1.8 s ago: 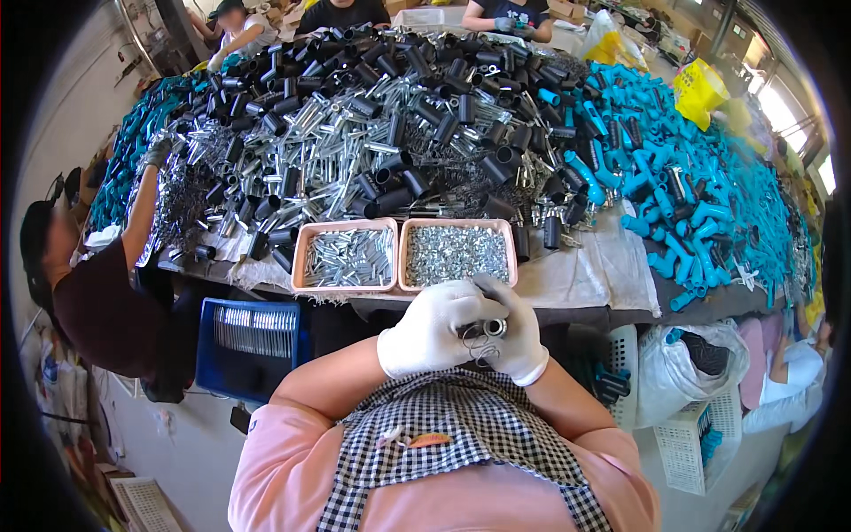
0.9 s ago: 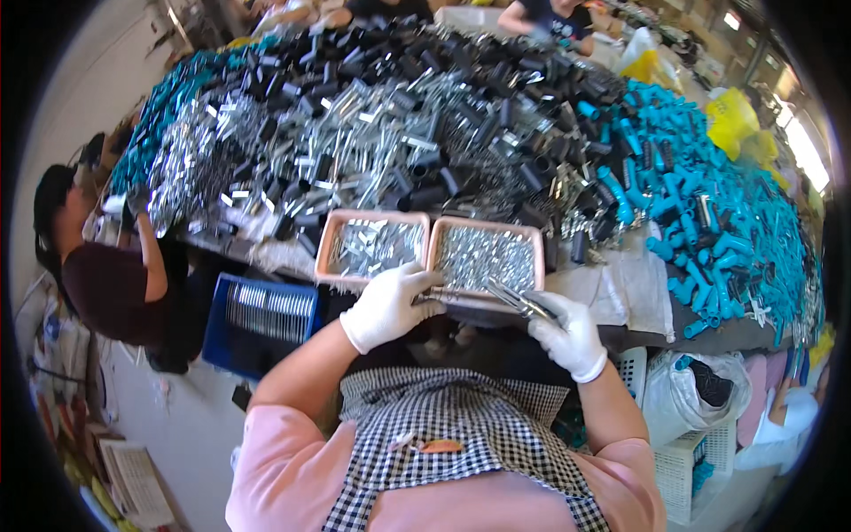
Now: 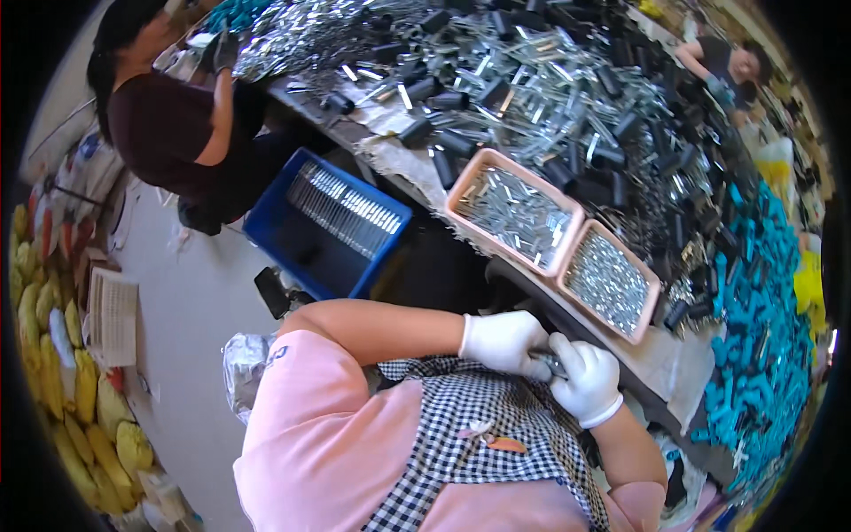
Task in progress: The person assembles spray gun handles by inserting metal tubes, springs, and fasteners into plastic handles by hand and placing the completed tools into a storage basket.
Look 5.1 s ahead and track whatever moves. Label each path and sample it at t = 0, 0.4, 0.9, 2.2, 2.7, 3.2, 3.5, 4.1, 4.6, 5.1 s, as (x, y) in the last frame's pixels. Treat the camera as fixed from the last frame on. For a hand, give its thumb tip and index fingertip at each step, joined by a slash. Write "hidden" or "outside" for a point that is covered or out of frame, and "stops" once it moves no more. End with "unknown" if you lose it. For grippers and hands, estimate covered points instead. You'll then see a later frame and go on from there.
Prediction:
silver metal valve tube: (551, 362) (530, 330) (549, 334) (580, 363) (599, 373) (629, 383) (655, 391) (662, 420) (655, 432) (641, 391)
straight teal plastic barrel: (705, 434) (705, 434) (705, 434) (705, 434) (705, 434) (705, 434) (705, 434) (705, 434) (726, 362) (674, 312)
thin metal rod: hidden hidden hidden (554, 317) (585, 338) hidden hidden hidden hidden hidden
left hand: (544, 380)/(539, 361) (486, 292)/(489, 278) (372, 213)/(368, 210) (550, 299)/(553, 306) (585, 331)/(583, 338) (632, 344)/(627, 351) (697, 356)/(693, 345) (689, 430)/(708, 429) (702, 379)/(711, 363) (676, 287)/(673, 296)
right hand: (553, 369)/(554, 334) (529, 350)/(537, 320) (541, 354)/(553, 332) (573, 378)/(591, 363) (588, 390)/(606, 374) (617, 396)/(638, 386) (642, 398)/(657, 396) (652, 424)/(663, 423) (644, 436)/(655, 436) (632, 401)/(646, 394)

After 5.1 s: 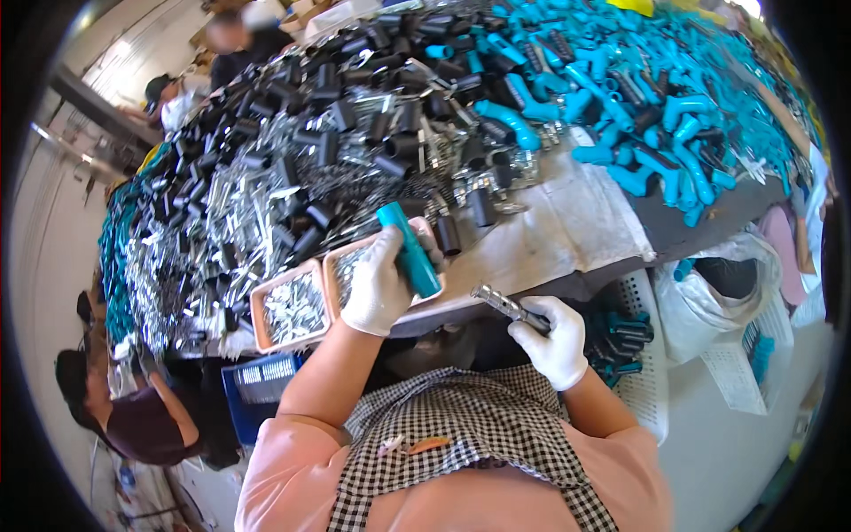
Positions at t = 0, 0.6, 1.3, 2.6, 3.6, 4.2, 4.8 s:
silver metal valve tube: (513, 310) (452, 347) (439, 378) hidden hidden hidden hidden
straight teal plastic barrel: (408, 251) (366, 342) (384, 386) (387, 352) (404, 367) (419, 342) (412, 334)
left hand: (398, 228)/(418, 228) (353, 340)/(353, 329) (362, 365)/(379, 373) (366, 349)/(357, 345) (400, 383)/(397, 349) (382, 289)/(377, 279) (380, 286)/(373, 285)
right hand: (514, 327)/(524, 306) (443, 363)/(446, 341) (421, 406)/(424, 376) (397, 368)/(402, 345) (423, 387)/(422, 356) (450, 372)/(449, 334) (445, 358)/(444, 326)

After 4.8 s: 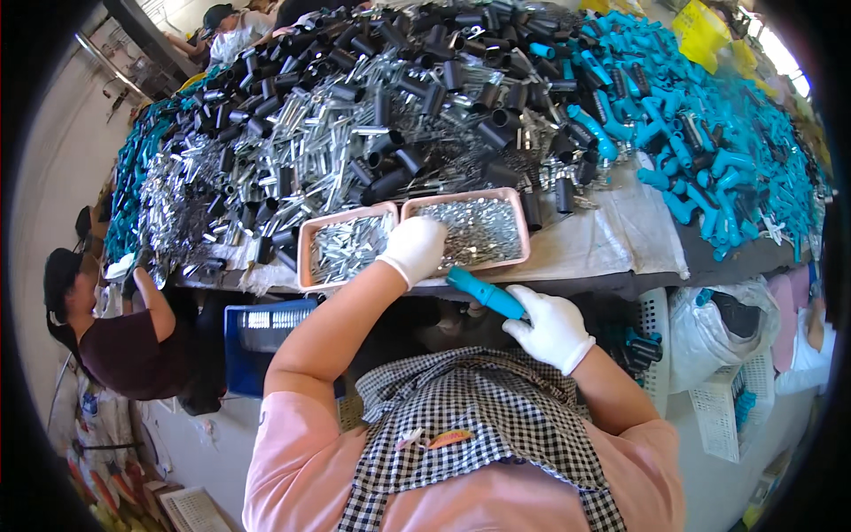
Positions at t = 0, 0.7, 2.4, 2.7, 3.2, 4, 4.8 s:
straight teal plastic barrel: (487, 294) (489, 297) (498, 305) (506, 281) (493, 279) (483, 279) (492, 272)
left hand: (443, 247)/(434, 245) (466, 294)/(466, 285) (475, 305)/(474, 277) (441, 256)/(430, 258) (442, 253)/(430, 254) (461, 254)/(457, 244) (450, 231)/(446, 234)
right hand: (509, 325)/(513, 294) (495, 320)/(498, 289) (505, 335)/(497, 276) (520, 315)/(505, 278) (511, 303)/(493, 284) (500, 295)/(481, 282) (510, 289)/(492, 278)

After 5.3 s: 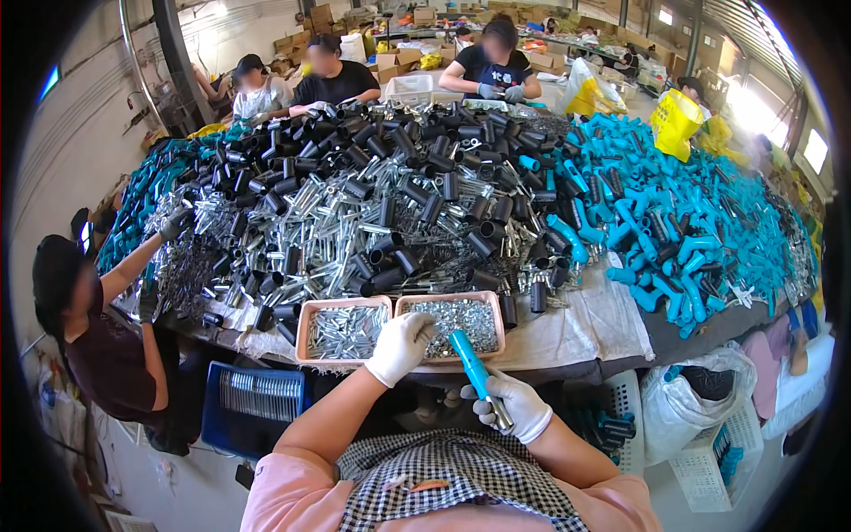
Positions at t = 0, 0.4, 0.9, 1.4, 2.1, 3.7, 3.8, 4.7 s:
straight teal plastic barrel: (471, 363) (474, 388) (466, 406) (453, 411) (414, 371) (423, 367) (422, 365) (481, 371)
black plastic sleeve: (287, 332) (287, 332) (287, 332) (287, 332) (285, 333) (418, 384) (418, 381) (468, 381)
left hand: (429, 329)/(431, 325) (460, 384)/(464, 376) (445, 414)/(452, 391) (434, 426)/(429, 409) (295, 330)/(275, 331) (446, 400)/(441, 397) (441, 398)/(433, 394) (479, 398)/(477, 379)
right hand: (486, 378)/(471, 368) (484, 389)/(462, 376) (473, 424)/(458, 396) (467, 429)/(450, 392) (440, 380)/(417, 374) (450, 256)/(448, 248) (446, 264)/(442, 258) (652, 276)/(668, 273)

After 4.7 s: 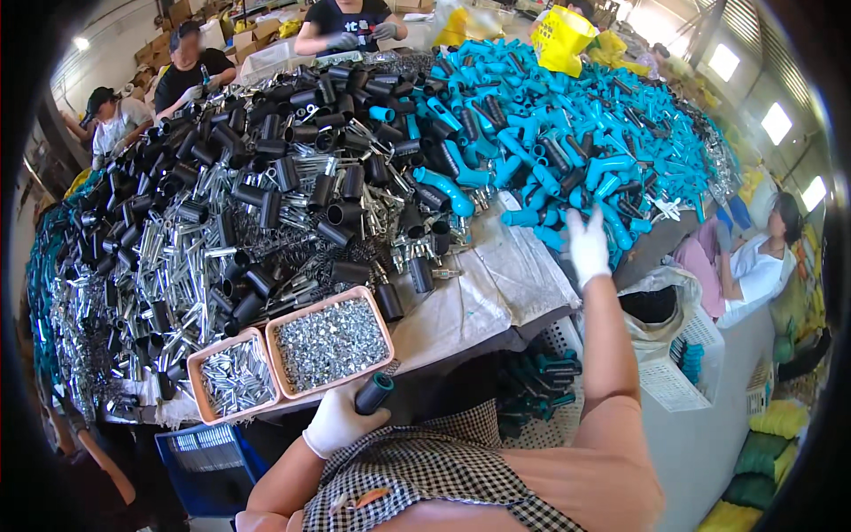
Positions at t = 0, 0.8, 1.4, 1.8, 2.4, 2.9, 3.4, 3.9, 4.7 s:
silver metal valve tube: hidden hidden hidden hidden hidden hidden hidden (252, 321) (379, 405)
straight teal plastic barrel: (382, 382) (364, 403) hidden hidden hidden hidden hidden (280, 356) (347, 439)
black plastic sleeve: (372, 395) (348, 411) (371, 465) (308, 404) (346, 458) (342, 448) (350, 456) (315, 393) hidden
teal pistol-grip handle: (551, 238) (478, 329) (411, 424) (365, 385) (381, 458) (375, 434) (386, 409) (357, 441) (308, 483)
left hand: (389, 413)/(381, 391) (345, 423)/(332, 406) (370, 485)/(368, 469) (315, 415)/(308, 401) (354, 455)/(348, 444) (349, 450)/(339, 435) (360, 483)/(356, 465) (275, 357)/(267, 334) (364, 421)/(376, 426)
right hand: (558, 219)/(577, 208) (492, 342)/(461, 298) (415, 446)/(391, 450) (403, 428)/(374, 381) (401, 432)/(372, 410) (404, 444)/(368, 421) (417, 457)/(372, 436) (376, 459)/(343, 420) (411, 388)/(396, 381)

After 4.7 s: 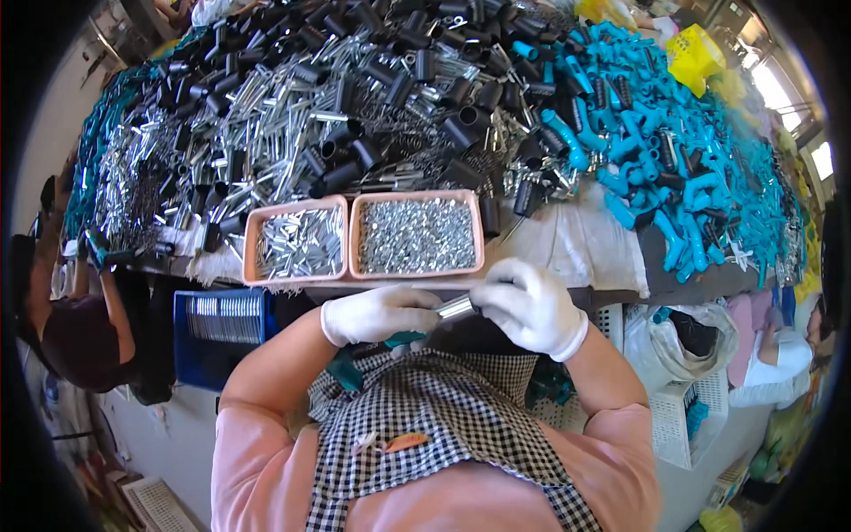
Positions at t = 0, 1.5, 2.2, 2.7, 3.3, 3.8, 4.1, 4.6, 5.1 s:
silver metal valve tube: (453, 309) (432, 345) (420, 354) (422, 357) (428, 350) (422, 356) (419, 354) (423, 353) (412, 358)
teal pistol-grip handle: (346, 370) (296, 354) (295, 361) (295, 366) (290, 355) (285, 345) (286, 347) (288, 350) (282, 346)
black nozzle with metal fitting: (479, 303) (475, 342) (448, 351) hidden hidden hidden hidden hidden hidden
left hand: (432, 321)/(437, 332) (415, 365)/(407, 344) (405, 373)/(402, 358) (412, 371)/(396, 357) (417, 367)/(399, 359) (404, 371)/(389, 357) stops
right hand: (494, 301)/(485, 287) (457, 365)/(461, 327) (442, 367)/(454, 347) (440, 359)/(444, 362) (449, 362)/(453, 344) (431, 359)/(448, 370) (430, 363)/(445, 340) (426, 343)/(445, 361) (421, 357)/(437, 373)

